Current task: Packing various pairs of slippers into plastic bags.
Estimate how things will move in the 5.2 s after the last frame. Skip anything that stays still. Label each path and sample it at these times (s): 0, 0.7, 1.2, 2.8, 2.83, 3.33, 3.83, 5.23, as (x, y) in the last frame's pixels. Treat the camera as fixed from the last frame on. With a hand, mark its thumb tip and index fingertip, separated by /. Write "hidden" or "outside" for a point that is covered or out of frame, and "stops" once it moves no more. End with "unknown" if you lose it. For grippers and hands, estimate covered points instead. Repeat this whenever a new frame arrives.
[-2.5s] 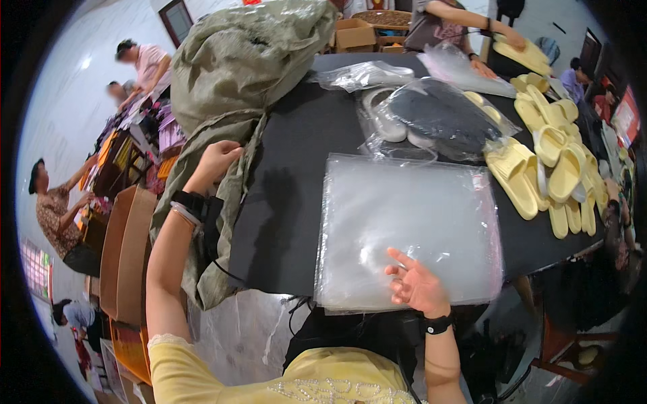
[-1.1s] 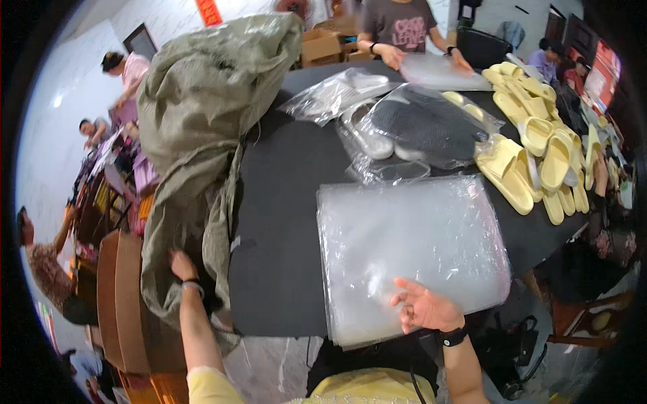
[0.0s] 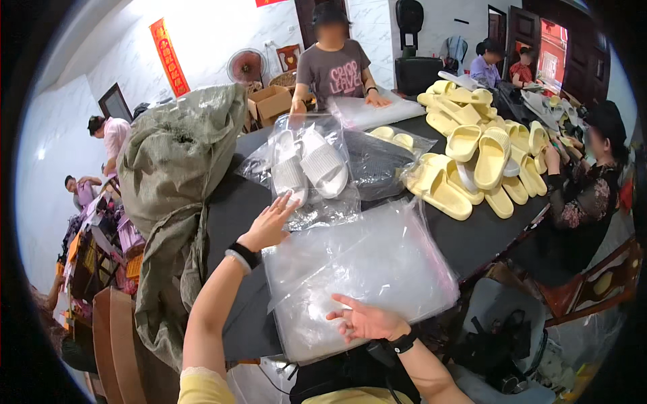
bagged white slippers: (308, 167) (303, 181) stops
bagged white slippers: hidden hidden hidden (183, 275) (179, 275) (140, 224) (379, 139) hidden
left hand: (286, 230)/(297, 201) (314, 277)/(305, 252) (317, 278)/(311, 254) (192, 268)/(196, 270) (189, 268)/(193, 270) (116, 238)/(132, 228) (329, 159)/(331, 167) (185, 326)/(183, 329)
right hand: (357, 304)/(333, 298) (360, 297)/(342, 287) (313, 281)/(298, 277) (354, 236)/(351, 230) (353, 237)/(349, 231) (342, 239)/(339, 232) (329, 245)/(325, 241) (351, 237)/(347, 232)

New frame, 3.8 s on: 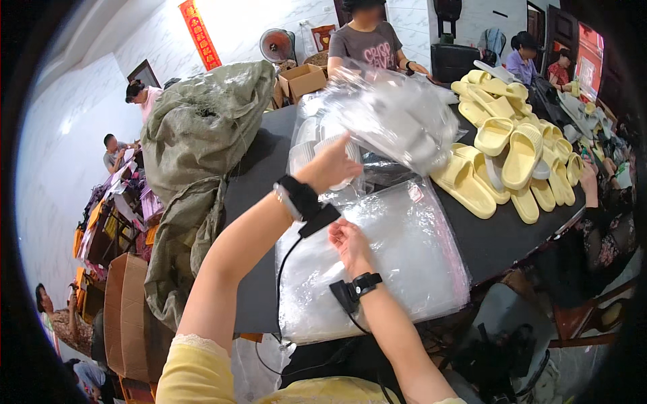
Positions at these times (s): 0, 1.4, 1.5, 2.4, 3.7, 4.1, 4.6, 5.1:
bagged white slippers: (399, 119) hidden hidden (439, 122) hidden hidden hidden hidden
bagged light grey slippers: hidden hidden (193, 279) (390, 125) stops
bagged black slippers: hidden hidden hidden hidden (207, 292) (173, 236) (258, 132) (292, 163)
left hand: (346, 136)/(349, 146) (194, 293)/(191, 296) (191, 286)/(188, 286) (318, 208)/(315, 172) (210, 292)/(218, 294) (165, 265)/(159, 263) (229, 167)/(252, 170) (193, 273)/(186, 273)
right hand: (341, 226)/(338, 221) (365, 220)/(362, 215) (369, 219)/(365, 214) (348, 227)/(345, 220) (359, 220)/(356, 214) (357, 222)/(355, 217) (348, 226)/(345, 220) (341, 225)/(338, 219)

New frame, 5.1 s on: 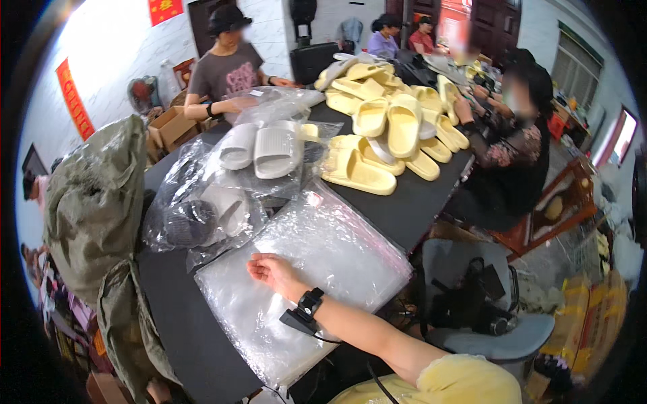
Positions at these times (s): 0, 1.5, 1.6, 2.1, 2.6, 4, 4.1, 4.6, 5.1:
bagged yellow slippers: hidden (80, 319) (77, 262) (202, 168) (216, 165) (165, 214) stops
bagged dark slippers: hidden hidden hidden hidden hidden (189, 374) (189, 375) (184, 373) (149, 375)
right hand: (257, 261)/(251, 257) (264, 262)/(258, 257) (264, 262)/(258, 258) (248, 253)/(243, 252) (255, 263)/(248, 262) (284, 245)/(277, 241) (284, 247)/(278, 242) (278, 250)/(272, 245) (270, 252)/(264, 248)

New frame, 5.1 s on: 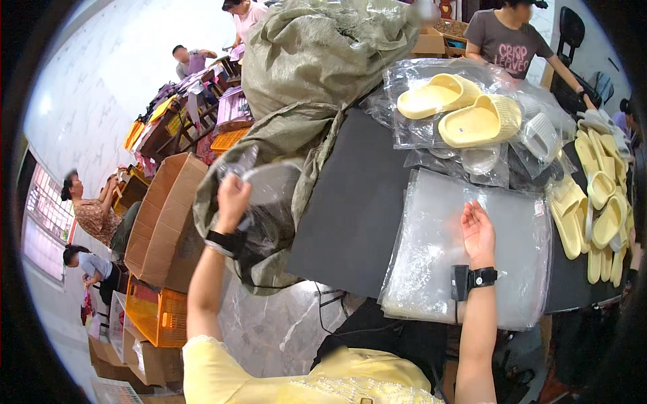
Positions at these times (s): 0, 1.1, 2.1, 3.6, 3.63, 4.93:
bagged dark slippers: (265, 197) (504, 136) (486, 56) (430, 72) stops
bagged yellow slippers: hidden hidden hidden (288, 198) (302, 192) (288, 196)
left hand: (247, 184)/(239, 188) (498, 71)/(469, 52) (471, 90)/(492, 63) (307, 193)/(312, 195) (307, 195)/(313, 196) (276, 203)/(280, 201)
right hand: (478, 211)/(475, 202) (459, 208)/(456, 200) (464, 209)/(461, 202) (491, 217)/(488, 209) (492, 218)/(489, 209) (484, 216)/(480, 209)

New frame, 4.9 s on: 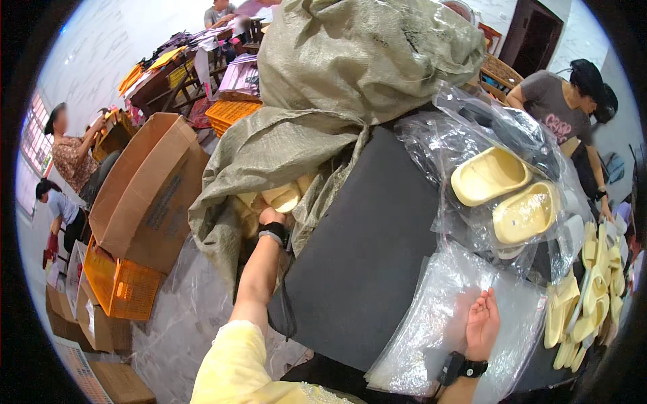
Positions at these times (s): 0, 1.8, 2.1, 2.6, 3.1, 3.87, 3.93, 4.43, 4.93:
green woven sack: (273, 182) (273, 182) (273, 182) (273, 182) (284, 195) (293, 179) (291, 182) (289, 188) (279, 197)
bagged yellow slippers: (283, 195) (512, 115) stops
left hand: (268, 203)/(273, 200) (540, 172)/(534, 169) (415, 237)/(415, 229) (287, 269)/(286, 241) (305, 268)/(300, 266) (308, 256)/(301, 251) (307, 252)/(301, 246) (314, 233)/(310, 224) (247, 205)/(246, 201)
right hand: (493, 298)/(490, 289) (474, 283)/(473, 273) (476, 283)/(476, 277) (497, 291)/(496, 280) (494, 291)/(492, 280) stops

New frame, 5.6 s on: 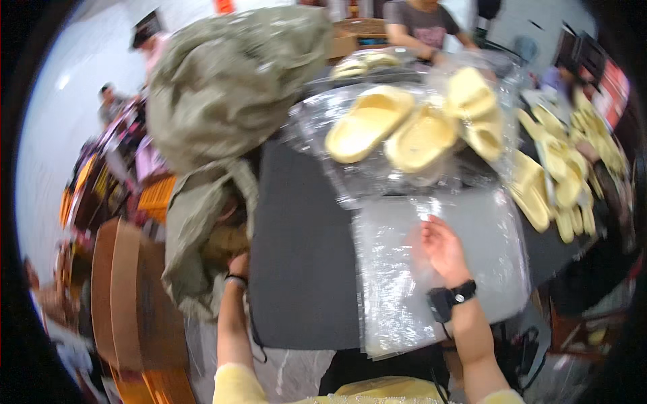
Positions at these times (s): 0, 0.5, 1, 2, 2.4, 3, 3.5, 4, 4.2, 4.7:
bagged white slippers: (228, 268) (209, 266) (175, 179) (444, 256) (442, 256) (448, 257) stops
left hand: (252, 258)/(252, 256) (192, 256)/(185, 241) (34, 219)/(39, 178) (366, 323)/(361, 311) (366, 324)/(362, 317) (357, 330)/(351, 330) (357, 336)/(354, 329) (409, 316)/(385, 286) (413, 313)/(386, 285) (408, 316)/(374, 290)
right hand: (436, 225)/(431, 217) (422, 220)/(415, 213) (451, 201)/(441, 192) (502, 249)/(500, 228) (519, 242)/(515, 229) (528, 277)/(519, 276) (530, 276)/(517, 287) (546, 277)/(538, 272) (538, 261)/(528, 254) (498, 241)/(491, 212)

